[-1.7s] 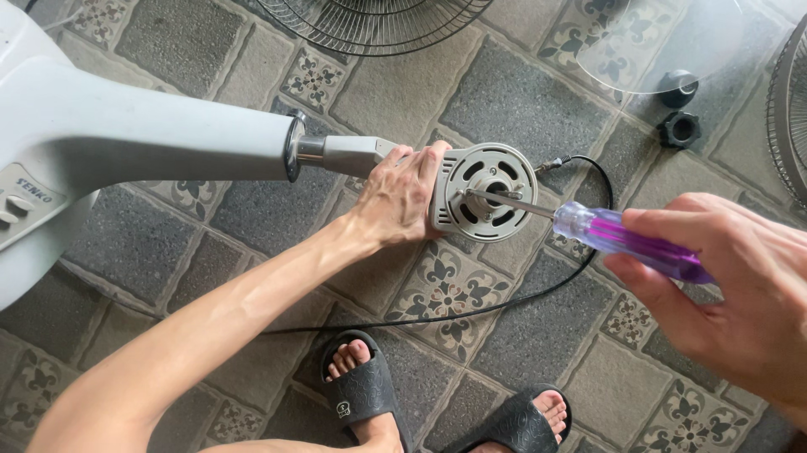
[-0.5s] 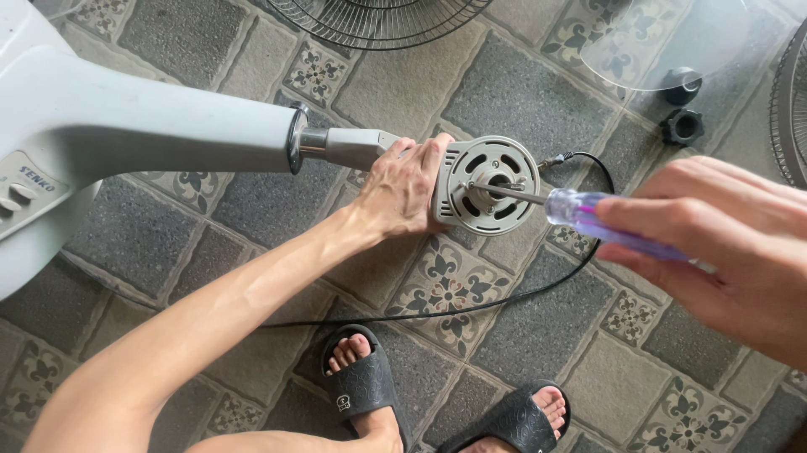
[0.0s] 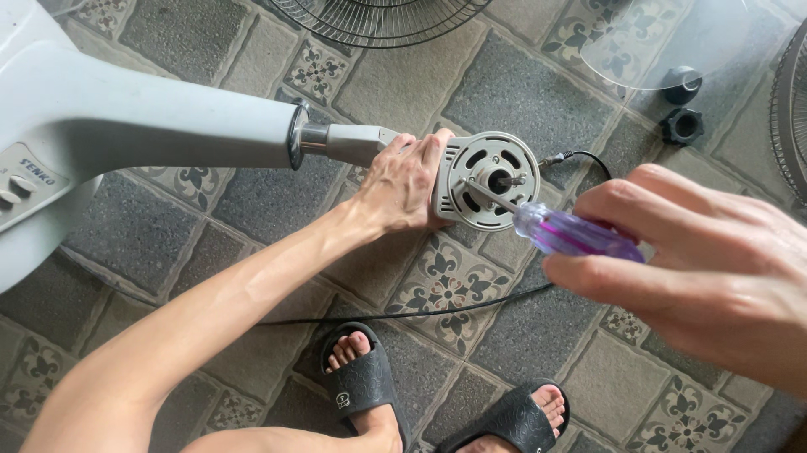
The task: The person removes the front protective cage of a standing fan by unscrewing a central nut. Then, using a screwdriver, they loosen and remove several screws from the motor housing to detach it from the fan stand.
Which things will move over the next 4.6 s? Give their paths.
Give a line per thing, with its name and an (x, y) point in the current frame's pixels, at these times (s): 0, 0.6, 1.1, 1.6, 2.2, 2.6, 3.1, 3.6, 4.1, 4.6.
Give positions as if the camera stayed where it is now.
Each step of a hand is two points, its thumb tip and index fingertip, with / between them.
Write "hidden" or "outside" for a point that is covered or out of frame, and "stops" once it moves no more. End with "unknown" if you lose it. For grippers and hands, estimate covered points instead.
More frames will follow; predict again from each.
purple-handled screwdriver: (545, 226) (607, 160) (574, 184) (543, 194) (547, 179) (535, 189) (542, 184) (545, 181) (556, 168) (551, 169)
right hand: (605, 274)/(542, 255) (642, 161)/(667, 120) (580, 198)/(616, 173) (557, 202)/(611, 196) (559, 173)/(615, 170) (549, 175)/(594, 175) (552, 186)/(602, 182) (557, 191)/(608, 183) (572, 168)/(593, 116) (564, 158)/(590, 108)

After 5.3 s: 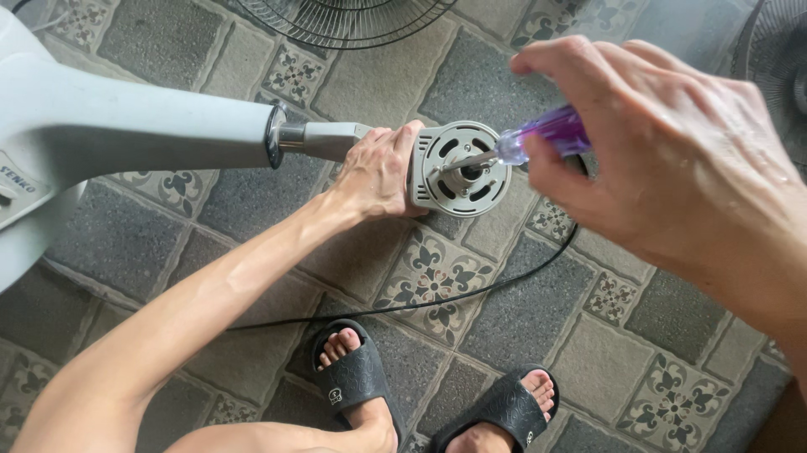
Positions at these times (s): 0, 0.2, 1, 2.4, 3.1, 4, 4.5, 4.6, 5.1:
purple-handled screwdriver: (518, 146) (521, 146) (542, 144) (527, 149) (510, 152) (512, 150) (513, 149) (512, 146) (518, 144)
small metal screw: (440, 170) (450, 167) (479, 155) (461, 161) (442, 166) stops
right hand: (518, 126)/(528, 58) (532, 133)/(549, 78) (534, 146)/(551, 77) (529, 151)/(537, 88) (527, 154)/(544, 92) (525, 146)/(529, 69) (529, 133)/(535, 73) (519, 134)/(517, 55) (530, 130)/(527, 60)

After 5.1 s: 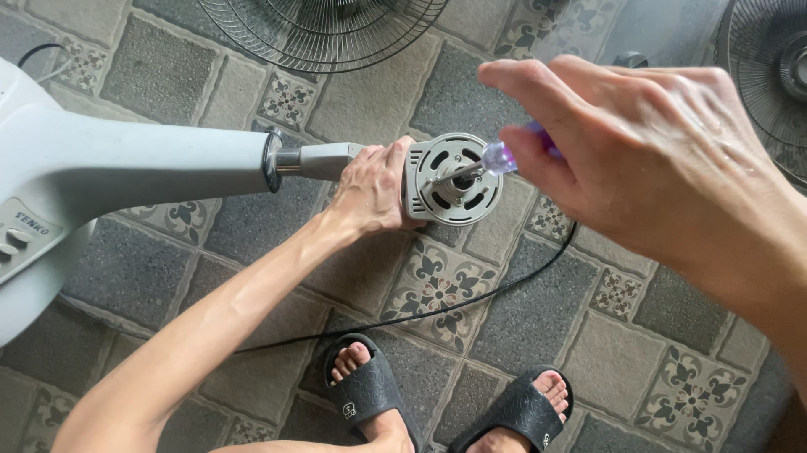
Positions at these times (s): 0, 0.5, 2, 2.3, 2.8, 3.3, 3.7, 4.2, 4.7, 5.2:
purple-handled screwdriver: (499, 157) (495, 158) (511, 155) (497, 163) (505, 159) (500, 169) (495, 173) (505, 160) (531, 153) (546, 136)
left hand: (398, 192)/(405, 142) (396, 196)/(405, 142) (405, 205)/(402, 142) (405, 205)/(404, 139) (398, 205)/(403, 144) (402, 208)/(402, 144) (405, 207)/(403, 142) (413, 211)/(406, 139) (440, 205)/(427, 166) (419, 200)/(416, 138)
right hand: (510, 143)/(502, 78) (496, 145)/(495, 66) (515, 146)/(504, 64) (513, 147)/(519, 87) (518, 145)/(524, 78) (512, 152)/(520, 95) (496, 167)/(507, 91) (486, 174)/(495, 96) (501, 159)/(533, 96) (517, 146)/(538, 132)

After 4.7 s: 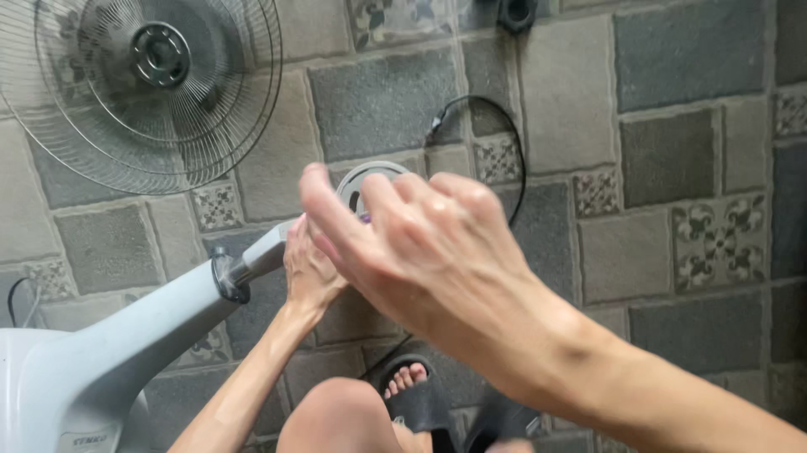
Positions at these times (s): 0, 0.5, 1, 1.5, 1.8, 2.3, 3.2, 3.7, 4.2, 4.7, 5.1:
purple-handled screwdriver: (364, 218) (359, 205) (352, 191) (334, 235) (339, 270) (588, 258) (651, 263) (654, 264) (663, 236) (500, 227) (482, 221)
small metal screw: hidden hidden hidden hidden hidden (400, 263) hidden hidden (458, 241) stops
left hand: (376, 240)/(347, 211) (360, 242)/(323, 193) (351, 247)/(315, 191) (353, 254)/(309, 198) (367, 265)/(303, 188) (386, 290)/(390, 246) (461, 248)/(462, 241) (465, 221)/(456, 215) (399, 331)/(391, 310) (367, 259)/(319, 172) (343, 244)/(337, 178)
right hand: (340, 241)/(332, 171) (349, 218)/(362, 192) (334, 193)/(329, 142) (300, 249)/(323, 201) (318, 272)/(356, 249) (677, 222)/(668, 233) (701, 263)/(698, 281) (709, 267)/(697, 281) (752, 229)/(738, 255) (550, 188)/(574, 198) (524, 180)/(549, 184)

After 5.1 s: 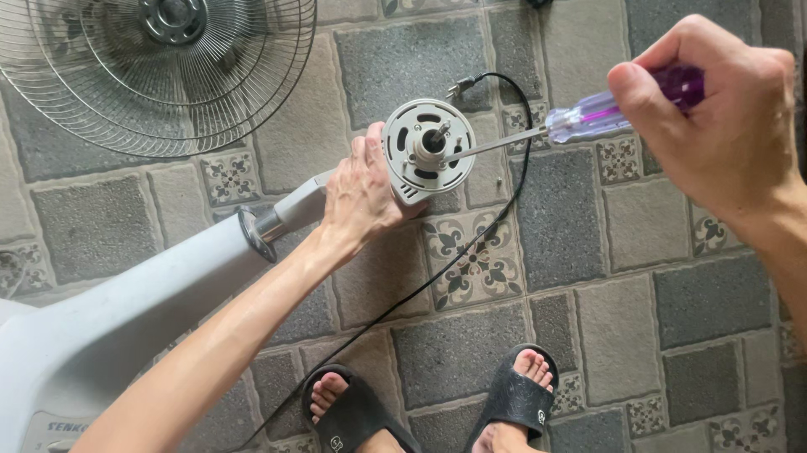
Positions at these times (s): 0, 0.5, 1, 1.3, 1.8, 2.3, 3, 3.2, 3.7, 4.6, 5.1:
purple-handled screwdriver: (567, 123) (568, 120) (566, 121) (565, 121) (515, 116) (491, 111) (511, 114) (515, 119) (512, 118) (498, 123) (511, 130)
left hand: (374, 198)/(374, 122) (384, 196)/(372, 121) (379, 198)/(371, 126) (383, 197)/(373, 126) (381, 197)/(371, 128) (401, 197)/(369, 126) (386, 195)/(371, 126) (390, 195)/(371, 125) (408, 197)/(370, 127) (414, 196)/(372, 126) (407, 194)/(370, 126)
right hand: (625, 65)/(644, 73) (624, 65)/(648, 72) (621, 68)/(643, 71) (621, 67)/(643, 70) (522, 89)/(556, 69) (491, 78)/(522, 61) (516, 86)/(535, 68) (513, 94)/(505, 54) (513, 92)/(508, 39) (502, 103)/(508, 57) (518, 98)/(518, 42)

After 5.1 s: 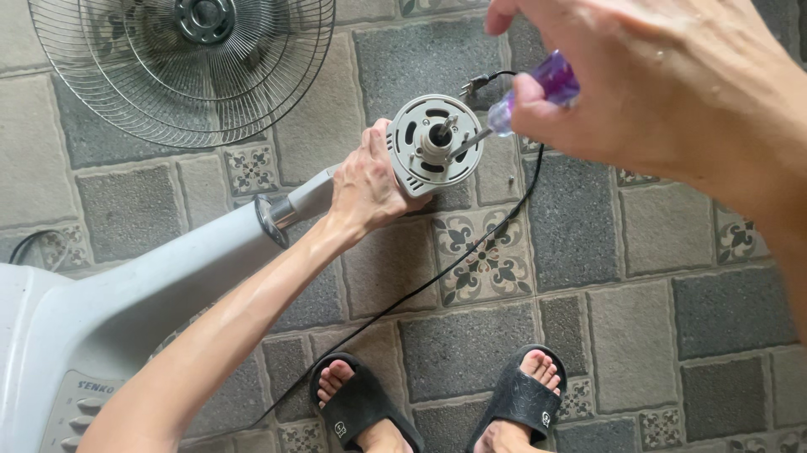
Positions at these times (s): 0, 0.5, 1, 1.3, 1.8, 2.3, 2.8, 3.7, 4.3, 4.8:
purple-handled screwdriver: (504, 116) (491, 107) (502, 91) (494, 117) (488, 110) (494, 114) (502, 120) (497, 117) (492, 125) (502, 123)
right hand: (511, 83)/(511, 27) (486, 97)/(482, 17) (491, 96)/(493, 9) (494, 91)/(476, 15) (490, 107)/(458, 5) (501, 98)/(484, 10) (490, 119)/(475, 26) (499, 97)/(477, 21) (491, 95)/(471, 41) (502, 82)/(489, 31)

